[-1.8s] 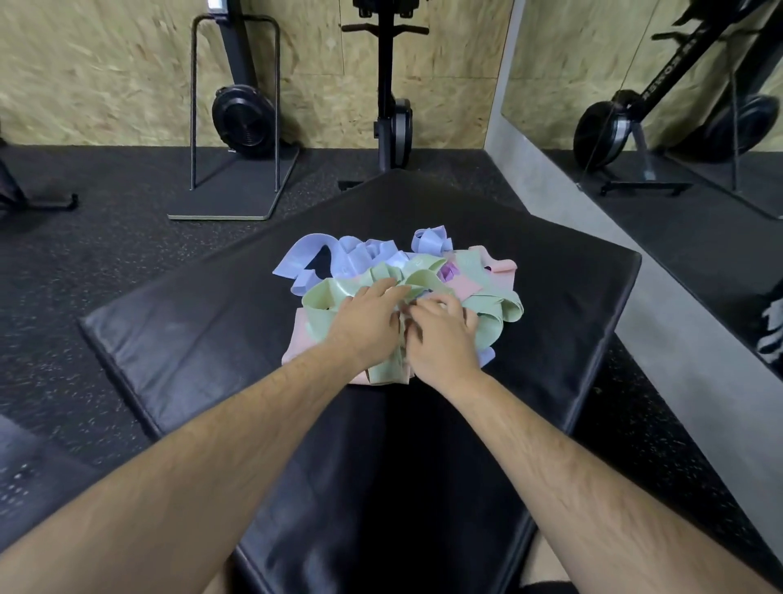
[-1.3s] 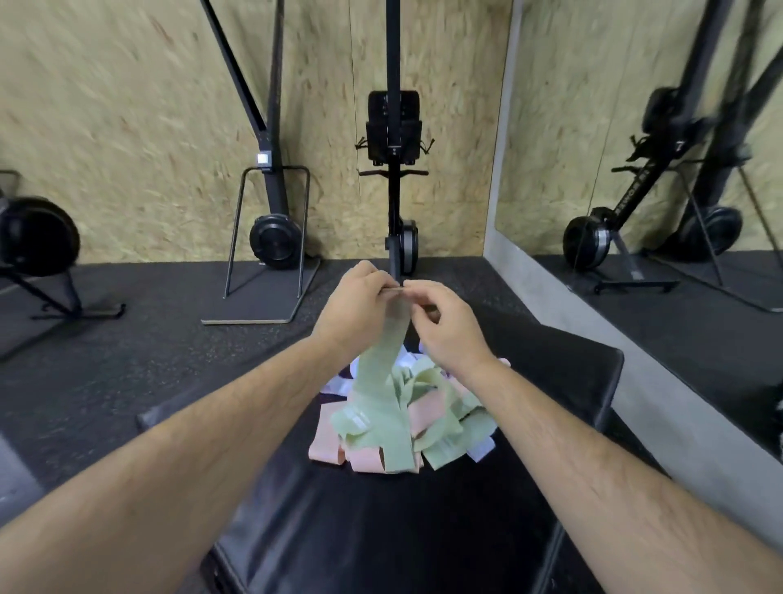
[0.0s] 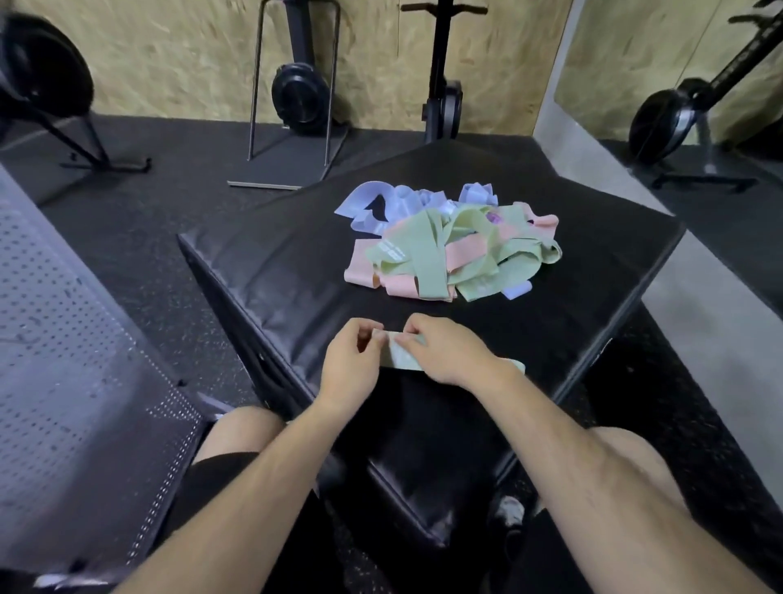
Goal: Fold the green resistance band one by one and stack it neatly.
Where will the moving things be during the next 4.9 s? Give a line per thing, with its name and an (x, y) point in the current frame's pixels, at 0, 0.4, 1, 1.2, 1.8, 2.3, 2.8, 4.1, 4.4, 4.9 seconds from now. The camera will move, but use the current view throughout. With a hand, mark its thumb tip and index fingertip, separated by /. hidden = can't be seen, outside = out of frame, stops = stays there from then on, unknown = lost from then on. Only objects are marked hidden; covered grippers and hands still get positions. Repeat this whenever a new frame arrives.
green resistance band: (422, 353) (450, 356) (411, 345) (411, 345) (417, 340) (425, 342) (432, 342) (432, 341) (435, 342) (438, 342)
left hand: (380, 331)/(384, 328) (374, 330)/(377, 330) (337, 326)/(346, 319) (338, 333)/(344, 320) (382, 345)/(370, 312) (382, 340)/(371, 306) (417, 345)/(415, 313) (457, 345)/(456, 311) (490, 345)/(489, 312) (488, 347)/(487, 314)
right hand: (395, 331)/(409, 342) (387, 331)/(401, 338) (375, 328)/(394, 328) (372, 328)/(394, 326) (399, 325)/(422, 331) (412, 339)/(438, 334) (434, 334)/(444, 335) (481, 339)/(495, 337) (491, 339)/(501, 342) (514, 342)/(511, 330)

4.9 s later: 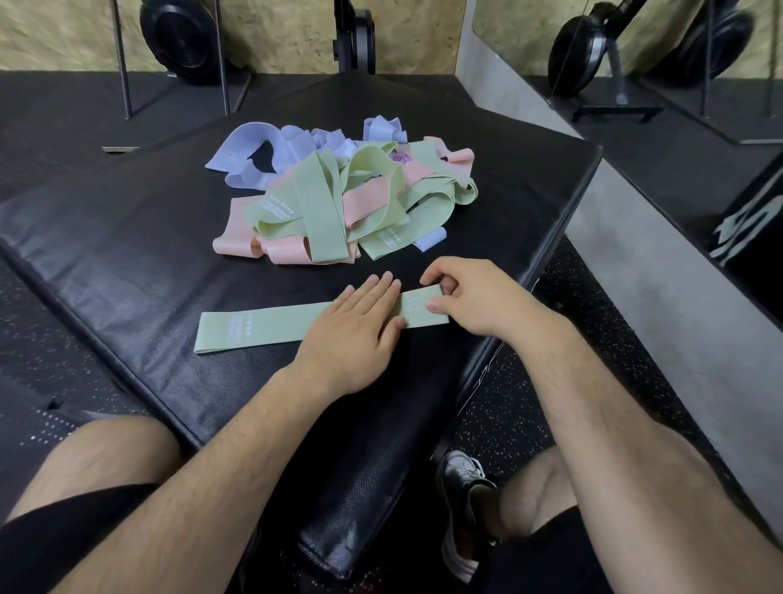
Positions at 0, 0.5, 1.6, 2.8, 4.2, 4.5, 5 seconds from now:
green resistance band: (321, 320) (297, 317) stops
green resistance band: (321, 209) (321, 209) (311, 187) (302, 187) (336, 345) (341, 342) (360, 336)
left hand: (397, 312)/(394, 273) (388, 290)/(386, 257) (300, 228)/(311, 223) (245, 169)/(238, 139) (224, 304)/(227, 301) (211, 310)/(231, 296) (246, 316)/(250, 282)
right hand: (428, 302)/(423, 288) (389, 278)/(388, 268) (323, 229)/(318, 228) (279, 150)/(277, 149) (247, 313)/(274, 314) (251, 315)/(275, 314) (262, 314)/(287, 314)

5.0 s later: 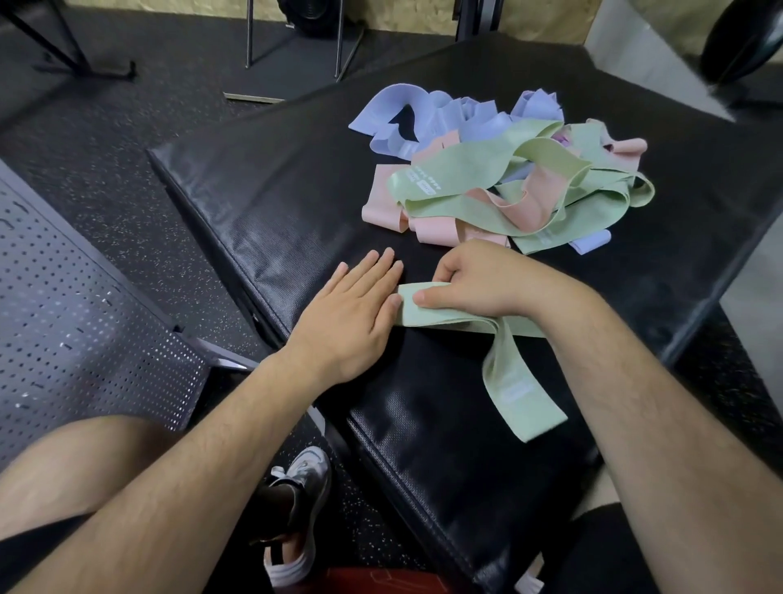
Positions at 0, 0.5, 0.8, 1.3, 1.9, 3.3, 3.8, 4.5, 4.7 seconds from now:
green resistance band: (502, 337) (495, 316) (499, 318) (495, 319) (486, 310) (507, 314) (468, 310) (471, 311) (478, 313)
left hand: (396, 294)/(397, 258) (395, 293)/(395, 254) (393, 295)/(389, 254) (448, 310)/(440, 267) (448, 309)/(441, 262) (494, 305)/(493, 259) (547, 313)/(535, 269) (575, 318)/(566, 275) (579, 318)/(588, 275)
right hand: (414, 296)/(436, 300) (439, 297)/(474, 301) (437, 298)/(469, 298) (459, 291)/(492, 304) (481, 296)/(513, 300) (522, 303)/(551, 300) (569, 306)/(582, 308) (590, 313)/(597, 298) (591, 315)/(602, 313)

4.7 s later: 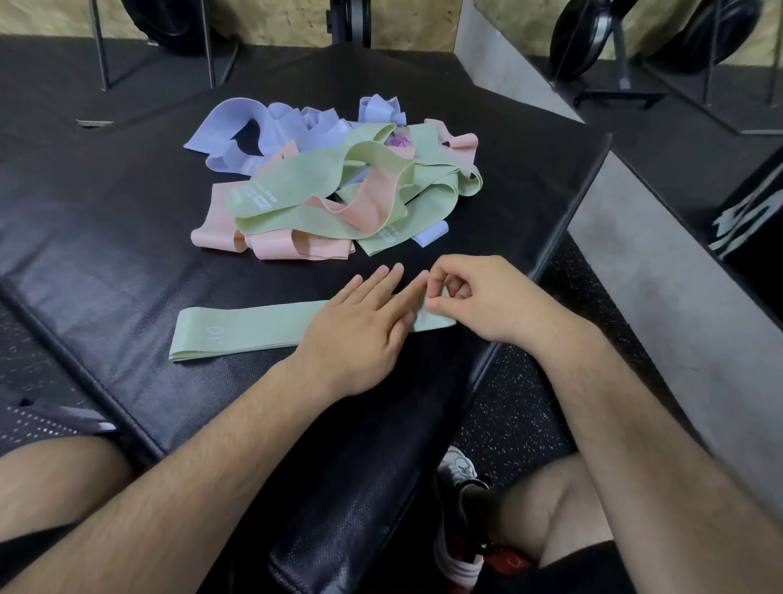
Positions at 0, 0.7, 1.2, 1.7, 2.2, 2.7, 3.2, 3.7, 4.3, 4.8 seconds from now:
green resistance band: (313, 174) (313, 174) (313, 174) (307, 173) (306, 167) (316, 210) (373, 110) (395, 139) (335, 171) (331, 147)
pink resistance band: (371, 205) (371, 205) (371, 205) (371, 205) (371, 205) (371, 205) (367, 183) (442, 351) (375, 359) (352, 291)
left hand: (408, 310)/(420, 267) (399, 279)/(397, 261) (292, 229)/(293, 205) (236, 225)/(257, 213) (261, 182)/(265, 174) (282, 187)/(272, 154) outside outside outside (284, 133)/(289, 115)
right hand: (428, 304)/(435, 301) (411, 269)/(404, 253) (316, 229)/(296, 209) (288, 234)/(272, 225) (343, 170)/(322, 149) (305, 190)/(296, 178) (371, 2)/outside outside (343, 106)/(334, 111) (280, 174)/(323, 159)

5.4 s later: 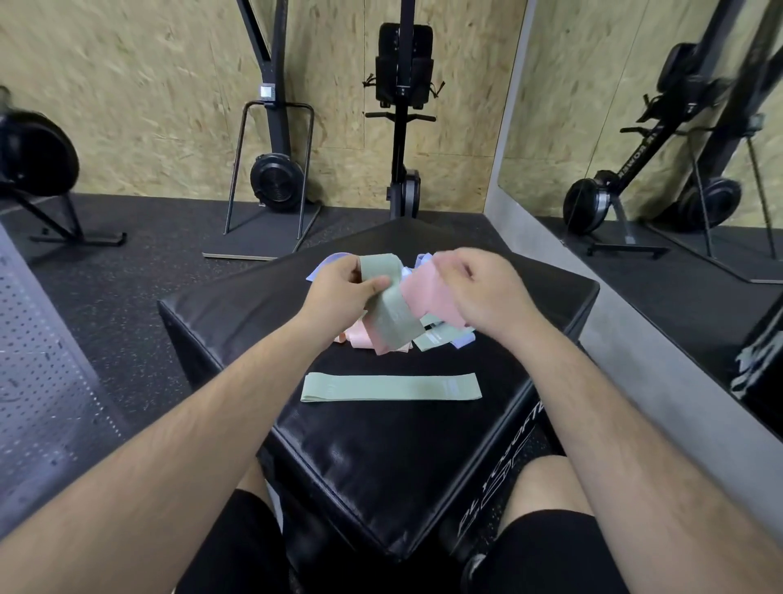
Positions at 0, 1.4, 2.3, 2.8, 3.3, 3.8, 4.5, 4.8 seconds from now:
green resistance band: (389, 304) (397, 294) (428, 378) (423, 392) (406, 390) (399, 402) (406, 393) (408, 379)
pink resistance band: (428, 294) (447, 323) stops
left hand: (385, 278)/(379, 271) (369, 244)/(378, 262) (395, 297)/(395, 309) (347, 343)/(349, 348) (327, 351)/(324, 358) (320, 367)/(319, 370) (341, 375)/(340, 357) (344, 376)/(340, 355)
right hand: (440, 256)/(461, 291) (397, 272)/(389, 279) (395, 312)/(404, 330) (368, 354)/(383, 364) (345, 360)/(361, 370) (338, 375)/(360, 376) (351, 375)/(374, 377) (370, 372)/(392, 374)

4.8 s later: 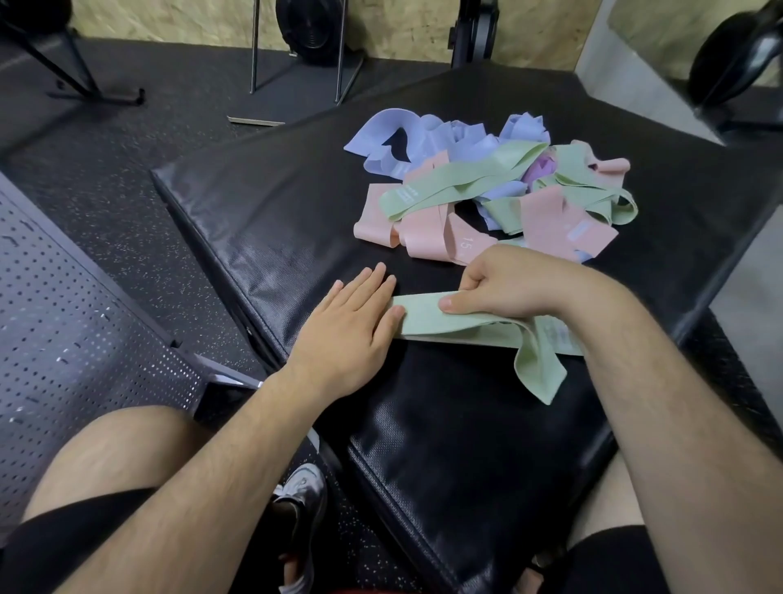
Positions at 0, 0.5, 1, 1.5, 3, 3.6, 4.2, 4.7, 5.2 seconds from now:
green resistance band: (495, 320) (500, 334) (491, 324) (483, 324) (488, 331) (489, 335) (462, 315) stops
left hand: (397, 305)/(391, 270) (430, 320)/(430, 279) (450, 323)/(439, 277) (451, 320)/(437, 279) (552, 324)/(548, 285) (561, 333)/(568, 301) (534, 297)/(532, 293) (412, 218)/(417, 207) (391, 213)/(397, 228)
right hand: (438, 305)/(471, 310) (446, 316)/(475, 316) (470, 307)/(497, 312) (486, 321)/(509, 316) (575, 322)/(577, 315) (590, 341)/(578, 324) (549, 300)/(550, 296) (444, 221)/(429, 213) (427, 225)/(418, 213)

